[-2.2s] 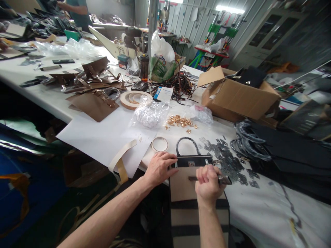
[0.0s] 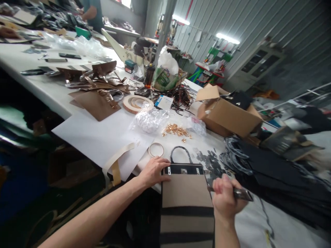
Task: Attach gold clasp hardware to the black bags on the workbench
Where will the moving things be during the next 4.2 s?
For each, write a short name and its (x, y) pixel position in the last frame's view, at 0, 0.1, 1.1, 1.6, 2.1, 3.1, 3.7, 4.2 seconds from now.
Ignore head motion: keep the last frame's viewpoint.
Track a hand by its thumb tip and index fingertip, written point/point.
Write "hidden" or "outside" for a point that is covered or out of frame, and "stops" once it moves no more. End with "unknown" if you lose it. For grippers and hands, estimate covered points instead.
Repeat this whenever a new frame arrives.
black and tan bag panel with handle: (187, 203) (188, 206) (191, 212) (188, 211) stops
metal hand tool: (235, 193) (252, 204) (214, 183) (157, 164) stops
long tape strip with yellow backing: (115, 158) (115, 158) (115, 158) (115, 158) (114, 163) (117, 166) (63, 181) (81, 192)
left hand: (172, 182)/(173, 167) (173, 181)/(173, 166) (172, 185)/(173, 167) (142, 214)/(150, 199) (123, 144)/(122, 145) (115, 146)/(115, 151) outside/(13, 144) (41, 173)/(59, 156)
right hand: (223, 176)/(227, 194) (242, 184)/(246, 205) (208, 171)/(210, 187) unknown

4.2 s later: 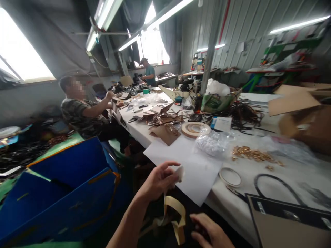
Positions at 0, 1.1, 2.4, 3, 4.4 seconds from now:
long tape strip with yellow backing: (173, 201) hidden (227, 225) (189, 213) (190, 216)
small piece of tape: hidden hidden (324, 221) outside outside
left hand: (177, 174)/(177, 166) (265, 242)/outside (248, 223)/(247, 211) (254, 224)/(255, 198) (252, 240)/outside

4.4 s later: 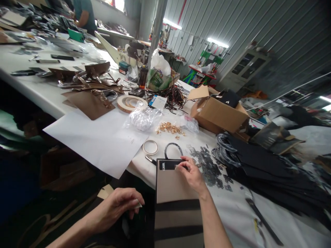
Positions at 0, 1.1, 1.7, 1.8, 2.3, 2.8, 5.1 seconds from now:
long tape strip with yellow backing: (107, 192) (93, 194) (97, 195) (112, 206) (102, 180) (104, 173) hidden
small piece of tape: hidden hidden hidden (141, 211) (164, 166) (162, 164) hidden
left hand: (139, 200)/(142, 208) (138, 189)/(145, 162) (138, 198)/(138, 205) (129, 184)/(131, 191) (106, 161)/(110, 160) (121, 145)/(123, 144) (129, 145)/(134, 141)
right hand: (179, 166)/(179, 168) (158, 181)/(158, 168) (143, 212)/(138, 216) (152, 205)/(149, 205) (166, 167)/(167, 165) (165, 163)/(167, 162) unknown

